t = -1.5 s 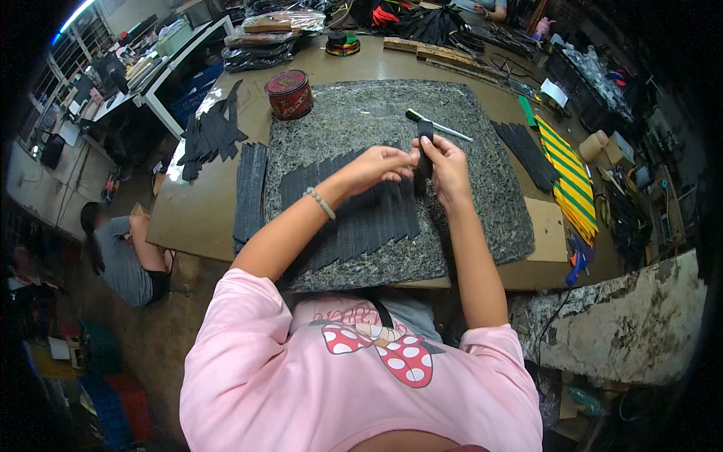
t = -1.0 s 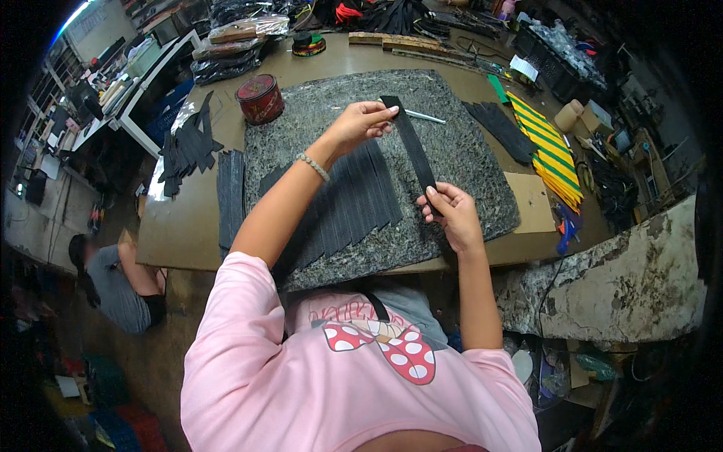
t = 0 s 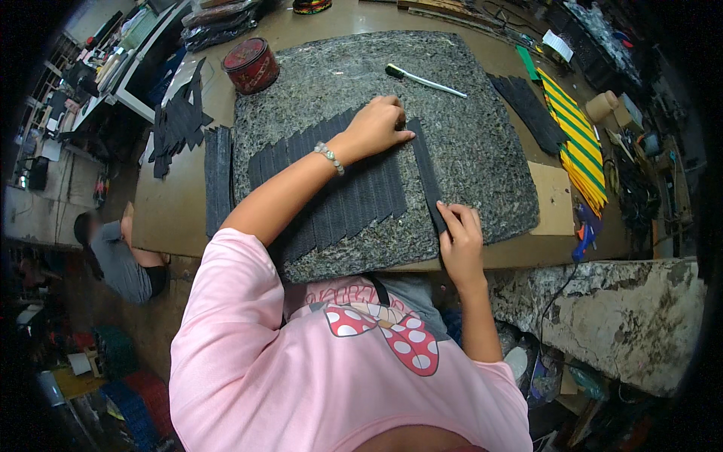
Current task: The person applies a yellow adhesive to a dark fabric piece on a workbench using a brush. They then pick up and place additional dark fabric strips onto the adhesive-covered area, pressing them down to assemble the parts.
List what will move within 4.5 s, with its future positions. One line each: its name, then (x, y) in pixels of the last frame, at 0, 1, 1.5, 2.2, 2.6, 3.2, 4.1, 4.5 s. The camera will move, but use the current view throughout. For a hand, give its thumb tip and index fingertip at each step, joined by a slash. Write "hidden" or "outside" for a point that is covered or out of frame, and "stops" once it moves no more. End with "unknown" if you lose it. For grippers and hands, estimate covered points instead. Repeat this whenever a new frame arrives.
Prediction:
dark fabric strip: (428, 179) (463, 144) (501, 211) (401, 147) (405, 153) (392, 167) stops
neat bundle of dark fabric strips: (218, 179) (218, 179) (218, 179) (218, 179) (218, 179) (218, 179) (218, 179) (220, 161)
left hand: (410, 138)/(402, 122) (387, 110)/(396, 74) (516, 156)/(506, 147) (391, 102)/(383, 95) (391, 105)/(386, 100) (212, 175)/(217, 153) (263, 263)/(253, 245) (228, 182)/(198, 162)
right hand: (448, 230)/(442, 203) (516, 190)/(523, 170) (522, 164)/(519, 131) (412, 193)/(417, 181) (417, 196)/(420, 186) (522, 173)/(529, 169) (535, 205)/(544, 198) (536, 212)/(545, 204)

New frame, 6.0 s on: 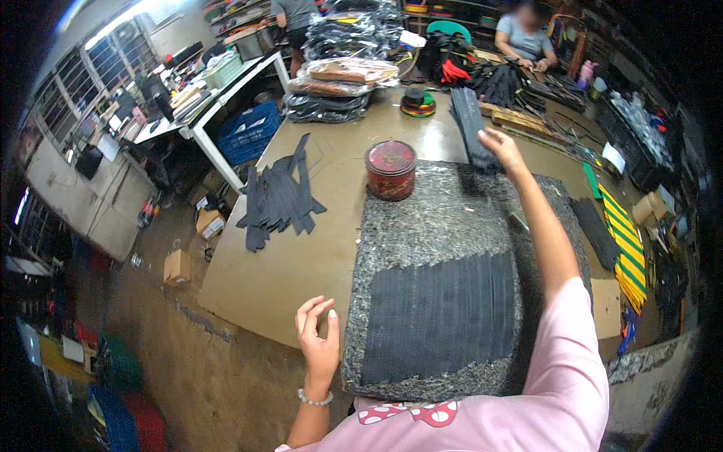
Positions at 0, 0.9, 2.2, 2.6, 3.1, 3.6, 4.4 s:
loose pile of dark fabric strips: (279, 198) (282, 198) (305, 273) stops
dark fabric strip: (302, 156) (302, 156) (328, 162) (340, 163) (321, 155) (492, 286) (516, 307)
left hand: (337, 315)/(334, 304) (309, 179)/(272, 169) (312, 179)/(313, 178) (325, 179)/(324, 176) (324, 151)/(318, 158) (519, 312)/(520, 305) (507, 256)/(497, 244)
right hand: (481, 138)/(484, 135) (583, 320)/(580, 315) (579, 327)/(575, 324) (576, 326)/(574, 323) (576, 327)/(574, 323) (522, 336)/(527, 319) (519, 341)/(522, 332)

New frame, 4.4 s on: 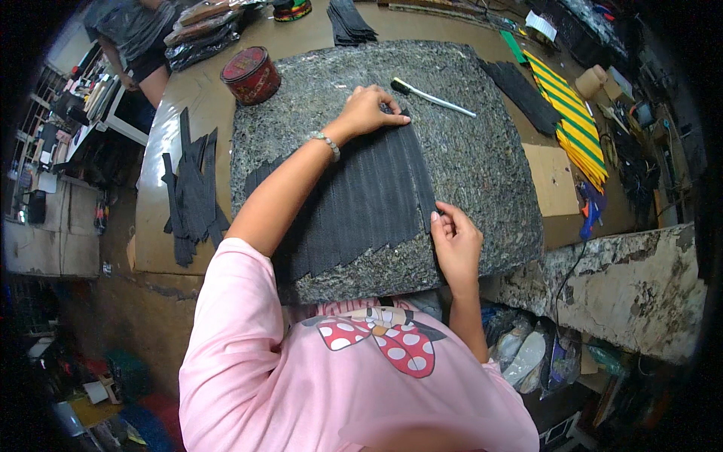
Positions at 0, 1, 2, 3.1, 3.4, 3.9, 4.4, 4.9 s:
dark fabric strip: hidden hidden (445, 180) (430, 170) stops
dark fabric strip: hidden hidden hidden hidden hidden (178, 201) (189, 193) (457, 160)
left hand: (404, 125)/(393, 115) (292, 135)/(291, 130) (459, 133)/(437, 118) (412, 119)/(404, 108) (349, 104)/(350, 87) (184, 170)/(177, 171) (171, 157)/(166, 156) (457, 94)/(451, 76)
right hand: (436, 216)/(439, 205) (439, 213)/(446, 200) (444, 190)/(447, 162) (439, 222)/(445, 209) (441, 221)/(447, 209) (477, 210)/(470, 210) (485, 210)/(478, 204) (463, 210)/(467, 186)

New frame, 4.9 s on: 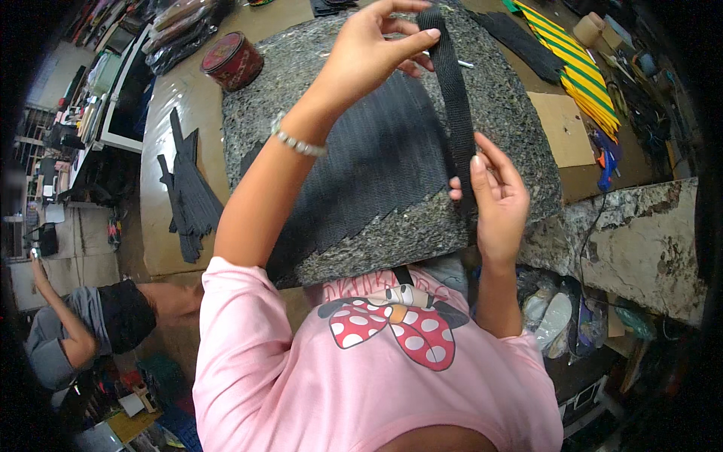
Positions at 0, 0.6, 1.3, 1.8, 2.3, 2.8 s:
dark fabric strip: (456, 107) (450, 125) stops
dark fabric strip: hidden hidden hidden (196, 193) (227, 168) (475, 118)
left hand: (443, 36)/(435, 21) (422, 70)/(416, 58) (167, 166)/(166, 156) (195, 162)/(184, 158) (210, 138)/(203, 121) (453, 58)/(436, 50)
right hand: (471, 163)/(472, 137) (466, 167)/(470, 159) (472, 165)/(476, 154) (472, 165)/(479, 149) (443, 147)/(447, 105) (494, 161)/(496, 149)

